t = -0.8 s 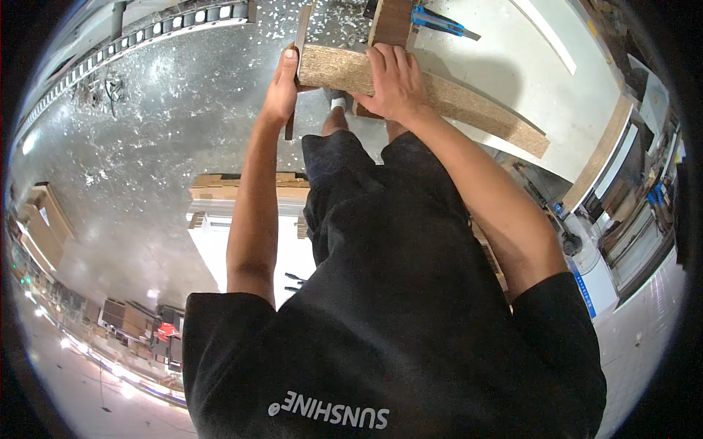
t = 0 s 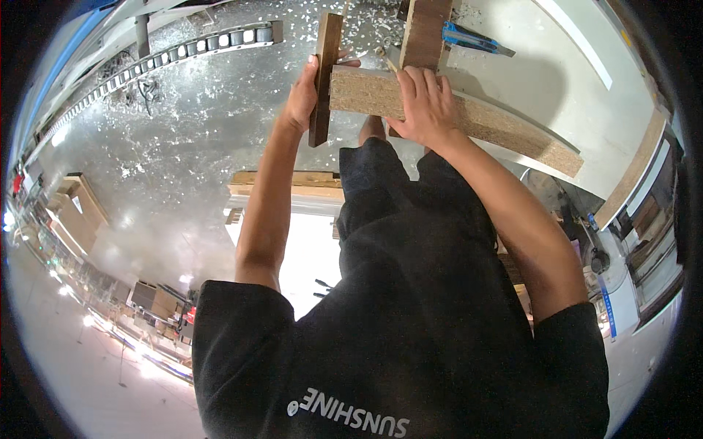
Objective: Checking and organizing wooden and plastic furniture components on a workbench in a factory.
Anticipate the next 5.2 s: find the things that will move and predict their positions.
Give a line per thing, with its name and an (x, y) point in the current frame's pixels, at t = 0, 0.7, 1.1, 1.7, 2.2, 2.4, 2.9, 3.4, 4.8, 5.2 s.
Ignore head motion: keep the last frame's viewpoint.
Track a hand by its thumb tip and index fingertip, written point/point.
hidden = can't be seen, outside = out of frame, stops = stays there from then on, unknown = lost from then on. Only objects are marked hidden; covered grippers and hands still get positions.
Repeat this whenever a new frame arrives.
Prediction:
long particleboard beam with white face: (456, 113) (461, 112) (467, 114) (465, 112) (446, 97) (444, 97) (443, 102) (442, 101) (480, 113) (497, 117)
short brown wooden block: (324, 80) outside (493, 66) (504, 73) stops
blue utility knife: (475, 41) (475, 41) (475, 41) (482, 30) (302, 121) (333, 114) (335, 112) (339, 109) (344, 6) (503, 32)
left hand: (312, 55)/(347, 55) (357, 5)/outside (523, 78)/(510, 49) (460, 35)/(464, 20) (306, 125)/(306, 106) (334, 119)/(340, 97) (335, 116)/(343, 97) (337, 114)/(344, 98) (347, 19)/(344, 3) (496, 59)/(498, 24)
right hand: (391, 115)/(400, 72) (398, 109)/(411, 68) (392, 101)/(400, 69) (401, 103)/(404, 69) (404, 102)/(415, 61) (404, 101)/(416, 61) (402, 107)/(414, 65) (404, 111)/(410, 68) (394, 109)/(407, 66) (411, 132)/(441, 97)

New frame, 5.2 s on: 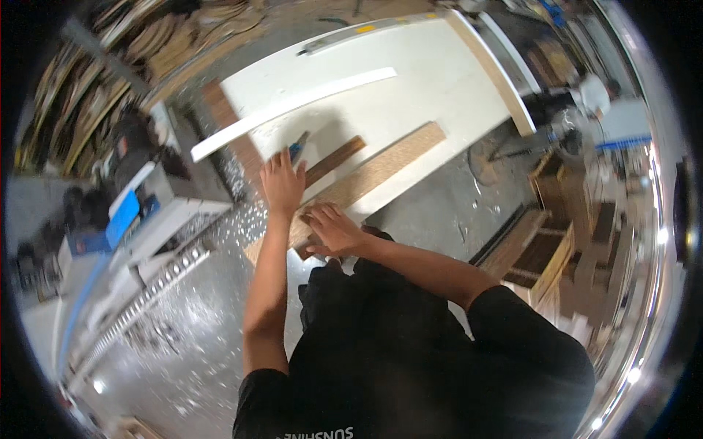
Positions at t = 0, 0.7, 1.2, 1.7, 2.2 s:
long particleboard beam with white face: (346, 191) (370, 170) (476, 94) (513, 127) (509, 110)
left hand: (306, 167)/(289, 149) (361, 202)/(340, 175) (481, 127)/(466, 114) (521, 123)/(518, 129) (511, 108)/(506, 113)
right hand: (313, 250)/(305, 216) (423, 246)/(425, 242) (453, 243)/(441, 215) (516, 233)/(511, 220) (538, 198)/(531, 196)

